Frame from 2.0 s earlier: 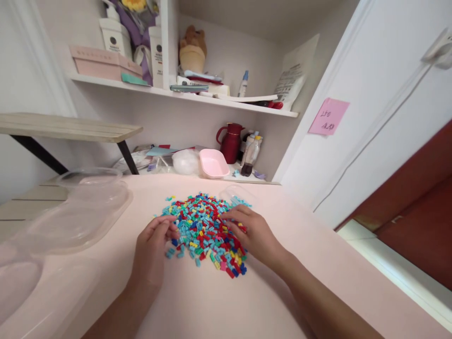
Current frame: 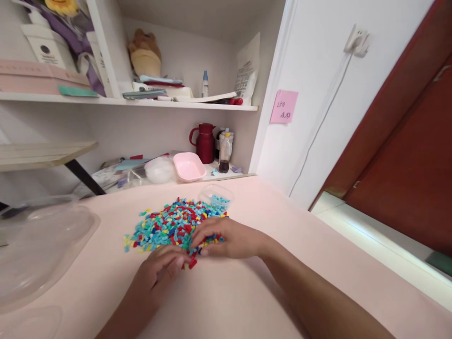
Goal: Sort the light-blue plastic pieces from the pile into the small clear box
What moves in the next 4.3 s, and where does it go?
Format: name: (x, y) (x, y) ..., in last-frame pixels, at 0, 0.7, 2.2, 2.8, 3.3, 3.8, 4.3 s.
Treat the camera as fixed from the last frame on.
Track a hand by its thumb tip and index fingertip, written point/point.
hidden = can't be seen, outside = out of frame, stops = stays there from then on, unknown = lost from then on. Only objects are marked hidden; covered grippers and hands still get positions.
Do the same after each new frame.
light-blue plastic piece: hidden hidden hidden hidden hidden (202, 251) (231, 196)
left hand: (186, 258)/(193, 265) (122, 239)/(122, 228) (135, 237)/(141, 234) (135, 240)/(142, 234) (137, 240)/(143, 235) (139, 240)/(145, 235) (142, 240)/(146, 238)
right hand: (202, 257)/(193, 254) (217, 197)/(221, 215) (203, 260)/(189, 251) (207, 248)/(198, 252) (213, 255)/(202, 249) (211, 251)/(203, 253) (230, 198)/(229, 198)

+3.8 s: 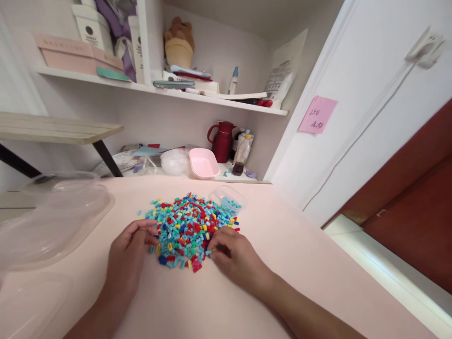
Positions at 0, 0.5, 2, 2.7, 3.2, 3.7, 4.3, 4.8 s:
light-blue plastic piece: (208, 252) (246, 202) hidden hidden hidden hidden hidden hidden
light-blue plastic piece: hidden hidden (210, 255) (239, 210) hidden hidden hidden hidden
left hand: (149, 228)/(155, 224) (152, 229)/(156, 227) (156, 231)/(162, 230) (159, 234)/(165, 234) (158, 234)/(165, 234) (160, 233)/(165, 233) stops
right hand: (217, 254)/(209, 255) (246, 203)/(244, 203) (216, 259)/(211, 256) (241, 212)/(238, 214) (251, 203)/(245, 199) (225, 237)/(212, 226) (223, 239)/(214, 241) (223, 242)/(212, 244)

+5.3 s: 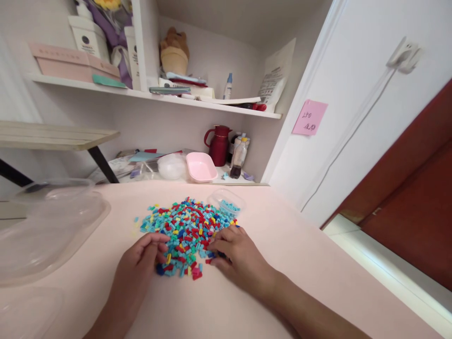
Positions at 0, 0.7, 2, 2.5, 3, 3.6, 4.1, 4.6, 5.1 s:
light-blue plastic piece: hidden (211, 254) (212, 267) (230, 208) hidden hidden hidden hidden hidden
right hand: (211, 261)/(207, 254) (221, 251)/(211, 252) (217, 265)/(212, 271) (235, 213)/(228, 209) (230, 237)/(217, 234) (211, 262)/(204, 258) (217, 259)/(205, 257) (223, 247)/(217, 252) (217, 249)/(207, 248)

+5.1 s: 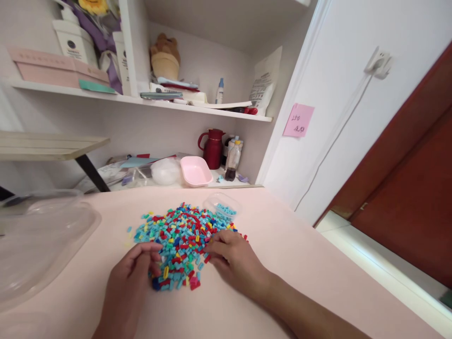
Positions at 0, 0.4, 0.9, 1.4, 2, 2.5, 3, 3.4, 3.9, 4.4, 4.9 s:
light-blue plastic piece: (213, 261) (214, 260) (222, 233) (239, 209) hidden hidden hidden hidden hidden hidden hidden
light-blue plastic piece: hidden hidden hidden hidden (203, 269) (205, 269) (213, 248) (242, 211) hidden hidden hidden
right hand: (215, 256)/(204, 256) (222, 259)/(214, 261) (230, 232)/(225, 233) (246, 212)/(238, 209) (206, 273)/(199, 261) (212, 271)/(206, 270) (218, 246)/(214, 249) (248, 210)/(240, 206) (241, 232)/(235, 227) (233, 230)/(224, 229) (229, 233)/(220, 232)

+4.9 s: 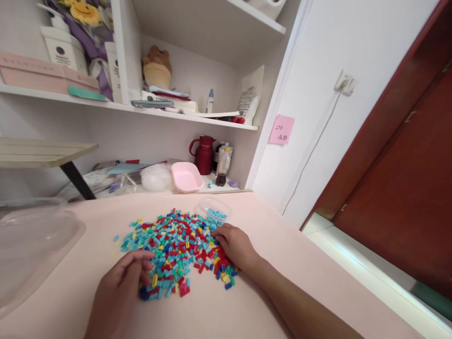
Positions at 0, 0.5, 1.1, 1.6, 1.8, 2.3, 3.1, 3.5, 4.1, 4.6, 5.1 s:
light-blue plastic piece: hidden hidden hidden hidden hidden (213, 243) (208, 250) (209, 252) (226, 219) hidden hidden
right hand: (219, 238)/(210, 238) (217, 239)/(208, 238) (217, 244)/(208, 241) (215, 250)/(209, 246) (215, 250)/(211, 246) (229, 218)/(224, 206) (211, 253)/(203, 250) (216, 250)/(210, 249) (233, 221)/(224, 219) (211, 259)/(200, 263) (220, 251)/(214, 255)

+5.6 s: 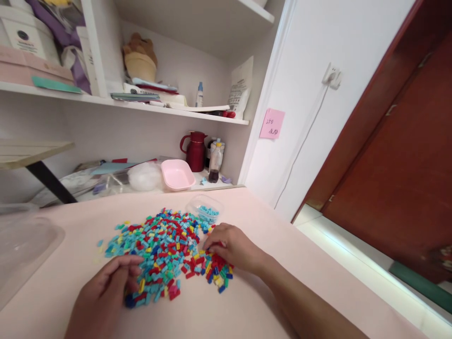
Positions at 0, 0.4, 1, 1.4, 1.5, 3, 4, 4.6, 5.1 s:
left hand: (134, 262)/(137, 262) (133, 265)/(137, 263) (132, 266)/(138, 264) (132, 267)/(138, 265) (132, 266)/(139, 265) (133, 265)/(137, 264) (136, 266)/(140, 265) (137, 267)/(141, 267) (123, 267)/(130, 264)
right hand: (213, 249)/(202, 252) (209, 252)/(195, 252) (206, 257)/(198, 256) (210, 256)/(203, 257) (208, 251)/(203, 252) (232, 202)/(226, 200) (209, 250)/(198, 248) (215, 240)/(206, 240) (209, 245)/(203, 244)

